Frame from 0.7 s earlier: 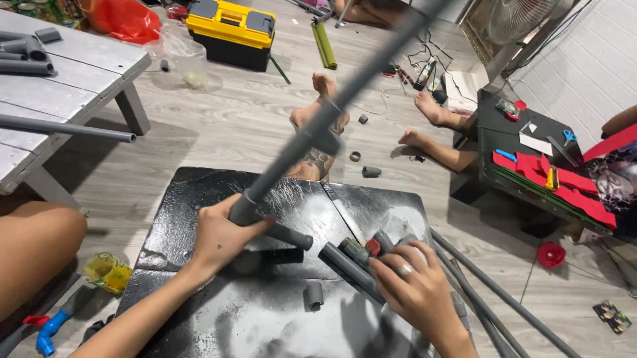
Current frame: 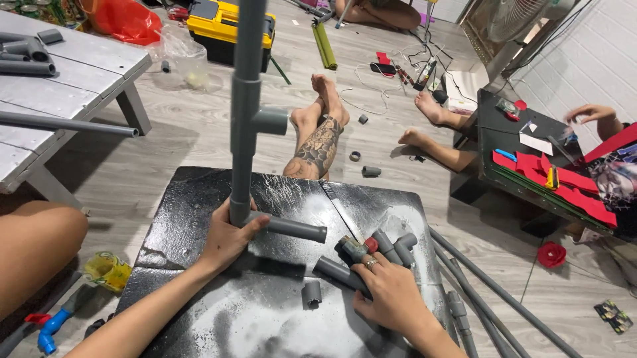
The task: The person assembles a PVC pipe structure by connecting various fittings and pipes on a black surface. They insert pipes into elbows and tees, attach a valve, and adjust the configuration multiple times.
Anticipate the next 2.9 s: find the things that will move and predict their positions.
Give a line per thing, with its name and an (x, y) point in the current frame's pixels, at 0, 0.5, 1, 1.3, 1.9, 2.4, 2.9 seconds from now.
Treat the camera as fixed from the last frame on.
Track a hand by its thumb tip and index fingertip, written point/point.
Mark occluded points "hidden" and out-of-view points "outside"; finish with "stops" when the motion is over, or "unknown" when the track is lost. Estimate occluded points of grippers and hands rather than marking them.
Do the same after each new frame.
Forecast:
long gray PVC pipe assembly with tee fittings: (245, 117) (237, 132) (218, 121) (225, 137) (267, 57) (302, 67) (306, 63)
short dark gray PVC pipe: (348, 278) (353, 276) (349, 279) (349, 278) (354, 264) (362, 246) (369, 246)
left hand: (268, 221)/(258, 214) (280, 243)/(274, 220) (276, 238)/(264, 218) (282, 243)/(271, 219) (331, 202)/(321, 167) (362, 190)/(351, 163) (363, 193)/(349, 153)
right hand: (358, 293)/(356, 266) (363, 298)/(362, 265) (360, 299)/(355, 268) (360, 301)/(349, 266) (357, 284)/(351, 252) (362, 267)/(360, 240) (368, 268)/(367, 239)

